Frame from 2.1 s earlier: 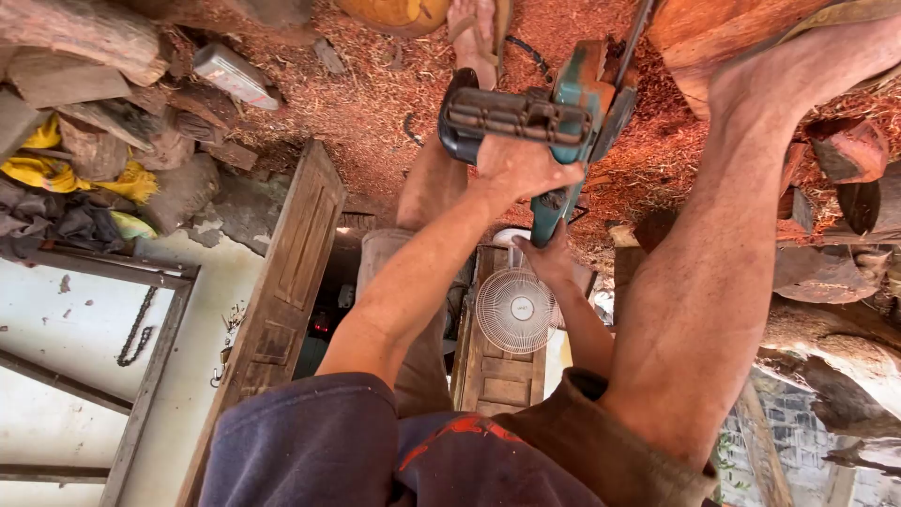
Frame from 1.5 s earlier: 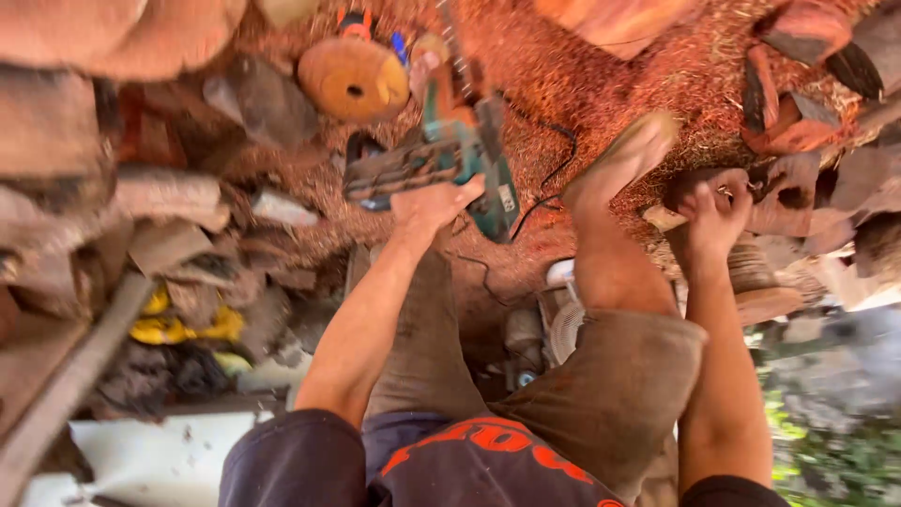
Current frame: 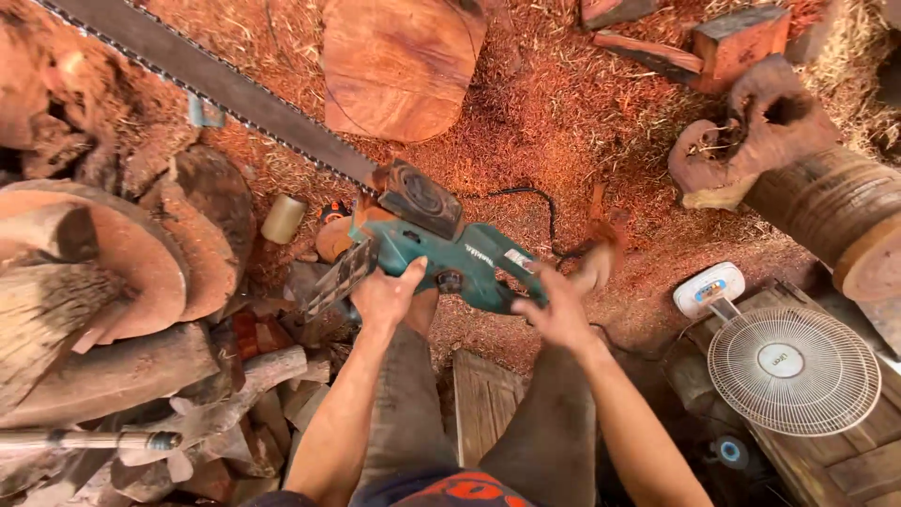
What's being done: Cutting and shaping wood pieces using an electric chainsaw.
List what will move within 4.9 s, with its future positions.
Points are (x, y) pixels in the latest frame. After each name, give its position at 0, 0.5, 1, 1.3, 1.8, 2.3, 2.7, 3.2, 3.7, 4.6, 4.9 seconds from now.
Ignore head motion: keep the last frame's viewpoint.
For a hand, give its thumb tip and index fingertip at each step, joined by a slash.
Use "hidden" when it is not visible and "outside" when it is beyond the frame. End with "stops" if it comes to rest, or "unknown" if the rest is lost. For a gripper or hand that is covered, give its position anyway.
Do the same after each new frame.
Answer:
teal electric chainsaw: (420, 237) (575, 345) (587, 363) (596, 369) (593, 370) (593, 370) (593, 367) (591, 369) (588, 374) stops
left hand: (425, 265)/(401, 260) (598, 375)/(546, 338) (614, 378)/(557, 368) (620, 378)/(563, 374) (615, 378)/(559, 370) (615, 376)/(561, 368) (619, 376)/(562, 371) (616, 374)/(562, 370) (606, 375)/(550, 368) (602, 379)/(548, 374) (602, 380)/(545, 374)
right hand: (515, 296)/(533, 258) (581, 428)/(602, 395) (605, 470)/(634, 437) (617, 481)/(639, 448) (615, 483)/(638, 452) (616, 490)/(632, 459) (615, 486)/(629, 457) (615, 491)/(629, 462) (606, 495)/(620, 472) (597, 495)/(605, 473) (596, 495)/(604, 473)

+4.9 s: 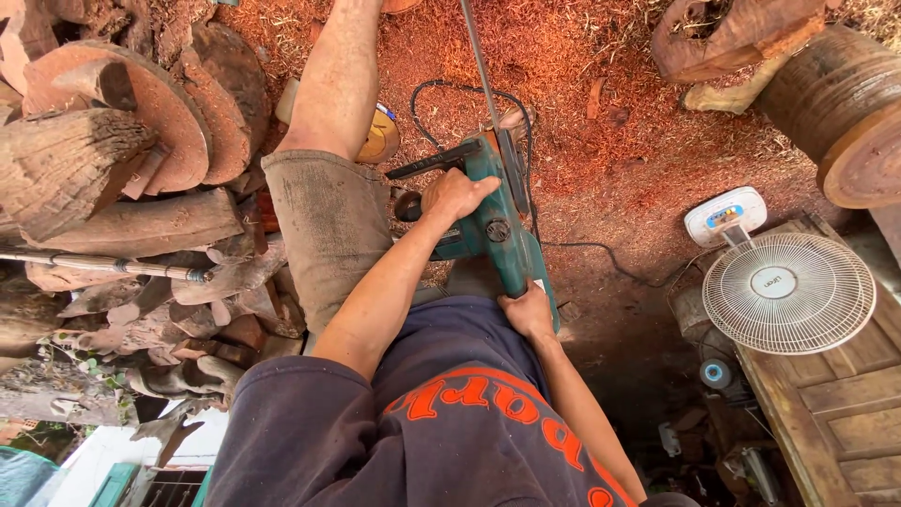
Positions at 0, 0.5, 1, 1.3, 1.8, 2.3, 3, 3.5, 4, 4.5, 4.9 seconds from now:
teal electric chainsaw: (493, 192) (493, 193) (491, 195) (490, 194) (490, 195) (484, 189) (482, 185) (476, 184) (480, 184) stops
left hand: (498, 184)/(462, 190) (498, 186)/(462, 189) (496, 186)/(461, 189) (495, 186)/(462, 190) (497, 186)/(463, 191) (492, 180)/(461, 189) (493, 171)/(464, 183) (483, 166)/(455, 177) (487, 170)/(452, 177) stops

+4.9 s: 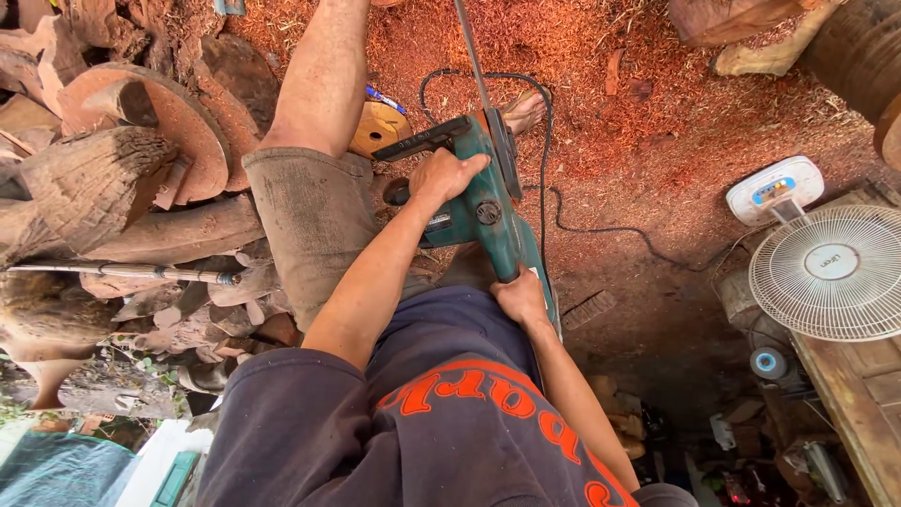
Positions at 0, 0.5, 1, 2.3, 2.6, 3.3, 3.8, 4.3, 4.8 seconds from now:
teal electric chainsaw: (481, 175) (479, 179) (489, 178) outside stops
large reddish wood slab: (386, 3) (386, 3) (386, 3) (386, 3) outside (279, 12) (302, 7) (303, 19) (309, 33)
small reddish wood offcut: hidden hidden hidden hidden (280, 34) (170, 91) (168, 108) (148, 151) (168, 157)
left hand: (488, 161)/(450, 168) (485, 163)/(451, 172) (516, 176)/(476, 177) (332, 57)/(331, 65) (311, 37)/(310, 32) (217, 110)/(182, 91) (188, 118)/(197, 105) (177, 161)/(179, 164) (190, 167)/(183, 187)
right hand: (497, 285)/(508, 271) (491, 290)/(501, 278) (503, 279)/(522, 265) outside outside (319, 33)/(310, 5) (328, 30)/outside (329, 44)/(345, 9) (337, 63)/(344, 20)

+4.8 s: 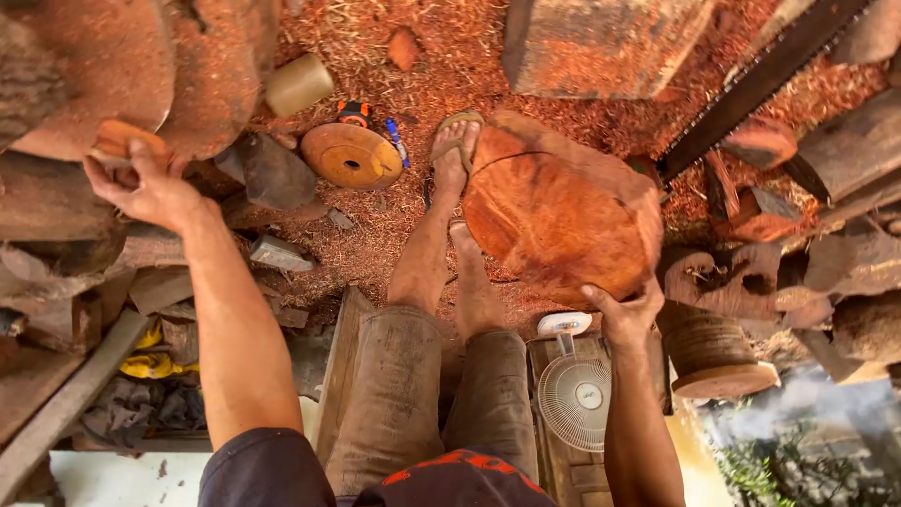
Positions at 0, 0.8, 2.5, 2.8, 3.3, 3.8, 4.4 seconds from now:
teal electric chainsaw: (732, 106) (732, 106) (732, 106) (732, 106) (661, 226) (632, 339) (593, 446)
large reddish wood slab: (560, 208) (611, 202) (688, 114) (674, 301) stops
small reddish wood offcut: (131, 142) (97, 124) (67, 122) stops
left hand: (135, 145)/(82, 159) (135, 134)/(86, 164) (549, 61)/(529, 20) (545, 124)/(505, 81) (662, 249)/(630, 203) (635, 347)/(585, 342) (620, 442)/(571, 417)
right hand: (586, 285)/(621, 250) (623, 279)/(633, 254) (684, 109)/(683, 103) (681, 192)/(678, 173) (450, 424)/(450, 419) (545, 434)/(587, 438) (534, 487)/(542, 463)

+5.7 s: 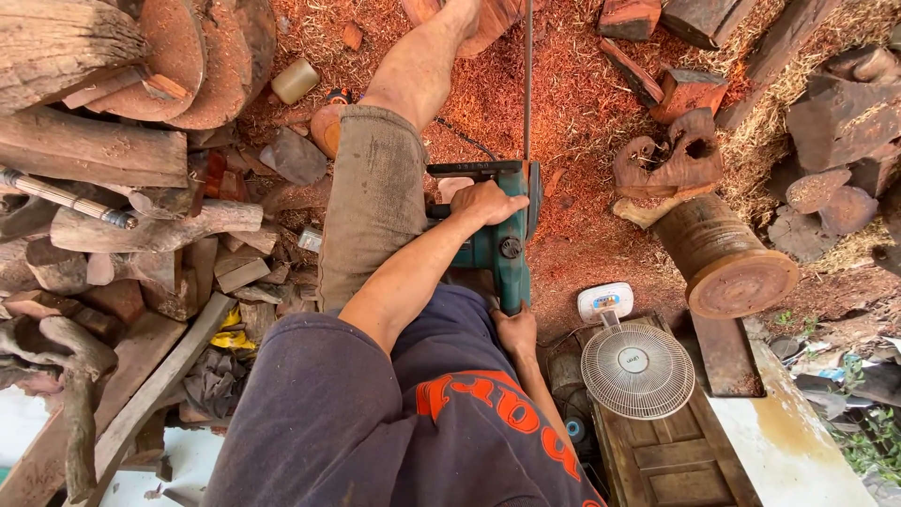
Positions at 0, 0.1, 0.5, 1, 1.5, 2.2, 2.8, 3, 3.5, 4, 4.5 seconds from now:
right hand: (493, 310)/(511, 301) (492, 310)/(510, 303) (492, 310)/(510, 301) (490, 311)/(505, 303) (488, 314)/(503, 305) (482, 316)/(496, 306) (481, 317)/(491, 309) (482, 320)/(488, 313) (482, 319)/(488, 309) (489, 316)/(498, 306) (488, 314)/(497, 304)

